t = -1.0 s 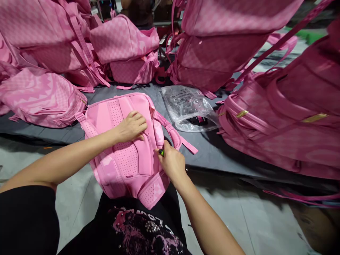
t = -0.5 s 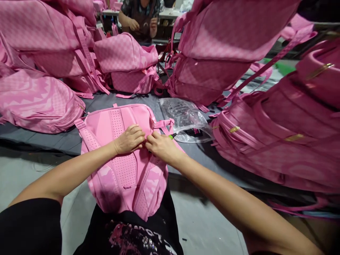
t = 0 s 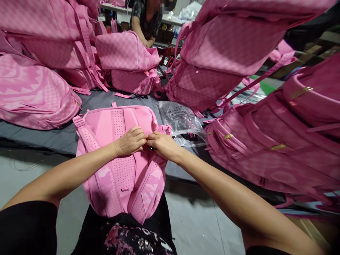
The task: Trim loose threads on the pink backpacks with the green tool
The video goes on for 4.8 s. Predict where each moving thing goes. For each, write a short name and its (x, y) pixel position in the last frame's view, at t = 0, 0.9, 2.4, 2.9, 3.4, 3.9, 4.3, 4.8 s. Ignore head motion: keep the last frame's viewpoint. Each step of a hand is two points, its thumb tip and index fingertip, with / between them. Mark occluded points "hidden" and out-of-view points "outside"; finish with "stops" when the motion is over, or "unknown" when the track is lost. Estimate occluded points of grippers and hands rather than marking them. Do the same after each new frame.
pink backpack: (125, 163) (122, 160) (121, 152) (122, 152) (122, 151) (120, 148) stops
green pen-shaped trimming tool: (171, 140) (170, 139) (165, 134) (170, 159) (164, 151) (159, 144) (165, 148) (160, 149)
left hand: (146, 149)/(145, 143) (146, 148)/(145, 142) (143, 137)/(144, 132) (143, 147)/(141, 145) (145, 144)/(141, 146) (144, 142)/(142, 145) (144, 144)/(142, 147) (146, 144)/(142, 143)
right hand: (150, 145)/(148, 147) (148, 145)/(148, 144) (178, 125)/(159, 124) (159, 155)/(162, 150) (154, 146)/(155, 147) (149, 143)/(150, 145) (155, 147)/(155, 148) (151, 146)/(151, 146)

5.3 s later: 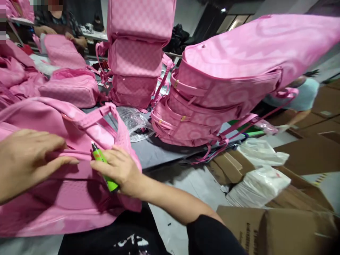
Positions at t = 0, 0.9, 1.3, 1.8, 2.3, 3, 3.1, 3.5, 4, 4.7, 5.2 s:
pink backpack: (64, 170) (109, 196) (108, 192) (107, 193) (105, 187) (102, 188) (103, 188) (101, 187) (101, 183) (108, 182) (112, 181)
green pen-shaped trimming tool: (104, 168) (112, 184) (113, 178) (109, 169) (113, 167) (109, 168) (109, 169) (110, 166) (112, 164) (106, 169) (97, 173)
left hand: (69, 161)/(62, 158) (94, 163)/(97, 134) (96, 172)/(103, 140) (95, 160)/(100, 137) (95, 157)/(100, 135) (97, 158)/(99, 136) (95, 158)/(99, 136) (95, 159)/(100, 134) (103, 158)/(107, 133) (84, 171)/(87, 133) (71, 170)/(89, 139)
right hand: (97, 177)/(86, 169) (105, 187)/(100, 184) (106, 180)/(102, 172) (105, 173)/(102, 175) (105, 171)/(100, 170) (102, 172)/(101, 172) (103, 171)/(102, 172) (104, 170)/(100, 168) (108, 168)/(103, 169) (97, 173)/(94, 172) (90, 177)/(84, 171)

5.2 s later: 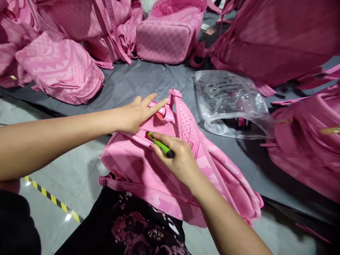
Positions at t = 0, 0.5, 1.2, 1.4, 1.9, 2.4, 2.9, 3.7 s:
pink backpack: (173, 164) (173, 163) (168, 165) (172, 170) (162, 167) (165, 167) (162, 171) (157, 174)
green pen-shaped trimming tool: (161, 145) (159, 142) (152, 138) (176, 143) (194, 143) (216, 144) (246, 144) (172, 135)
small black and pink tag: hidden hidden hidden hidden hidden hidden (197, 136) (152, 128)
left hand: (138, 126)/(167, 101) (138, 123)/(163, 98) (138, 124)/(162, 100) (136, 124)/(162, 101) (138, 122)/(159, 100) (139, 123)/(159, 100) (137, 123)/(161, 99) (135, 123)/(147, 95)
right hand: (153, 145)/(150, 135) (150, 139)/(149, 132) (146, 136)/(144, 130) (165, 136)/(159, 131) (235, 124)/(239, 118) (239, 128)/(234, 125) (210, 135)/(203, 133) (166, 135)/(155, 123)

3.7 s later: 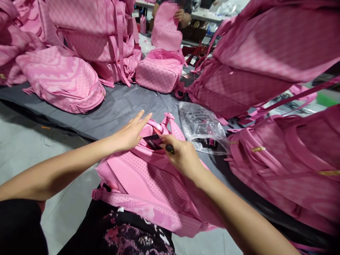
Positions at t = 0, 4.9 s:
pink backpack: (157, 181) (61, 87)
left hand: (139, 135)/(151, 115) (120, 221)/(118, 216)
right hand: (164, 147)/(156, 137) (172, 144)/(170, 136)

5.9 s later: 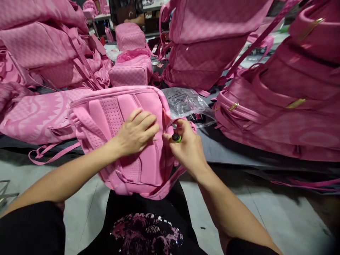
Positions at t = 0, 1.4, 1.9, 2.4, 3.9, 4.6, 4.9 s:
pink backpack: (125, 140) (135, 137) (129, 137) (127, 138) (129, 146) (147, 162) (146, 162)
green pen-shaped trimming tool: (176, 137) (172, 135) (174, 148) (176, 146) (167, 152) (150, 155) (154, 149)
left hand: (155, 139)/(154, 129) (159, 133)/(149, 126) (159, 144)/(156, 143) (159, 143)/(156, 143) (144, 141)/(140, 140) (140, 134)/(140, 110) (142, 140)/(148, 113)
right hand: (165, 135)/(170, 123) (164, 130)/(166, 125) (164, 148)/(166, 143) (166, 141)/(167, 144) (154, 150)/(141, 142) (144, 160)/(138, 153) (148, 152)/(146, 141)

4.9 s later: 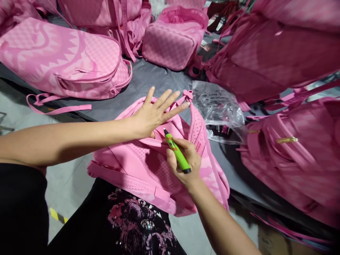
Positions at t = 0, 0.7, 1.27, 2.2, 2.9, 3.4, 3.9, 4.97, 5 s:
pink backpack: (159, 159) (155, 155) (153, 153) (150, 149) (151, 150) (159, 153) (165, 155) (152, 153) (151, 152)
green pen-shaped trimming tool: (177, 152) (178, 144) (179, 141) (177, 141) (176, 139) (159, 132) (163, 134) (153, 127) (154, 126)
left hand: (159, 132)/(187, 104) (162, 123)/(179, 104) (165, 125)/(192, 108) (166, 124)/(187, 106) (165, 123)/(185, 105) (142, 125)/(167, 96) (141, 118)/(166, 100) (143, 116)/(163, 101) (144, 115)/(162, 101)
right hand: (167, 151)/(172, 138) (172, 142)/(167, 139) (171, 141)/(166, 136) (167, 139)/(165, 138) (166, 139)/(162, 136) (153, 132)/(149, 127) (155, 132)/(151, 126) (148, 126)/(144, 124) (148, 125)/(143, 124)

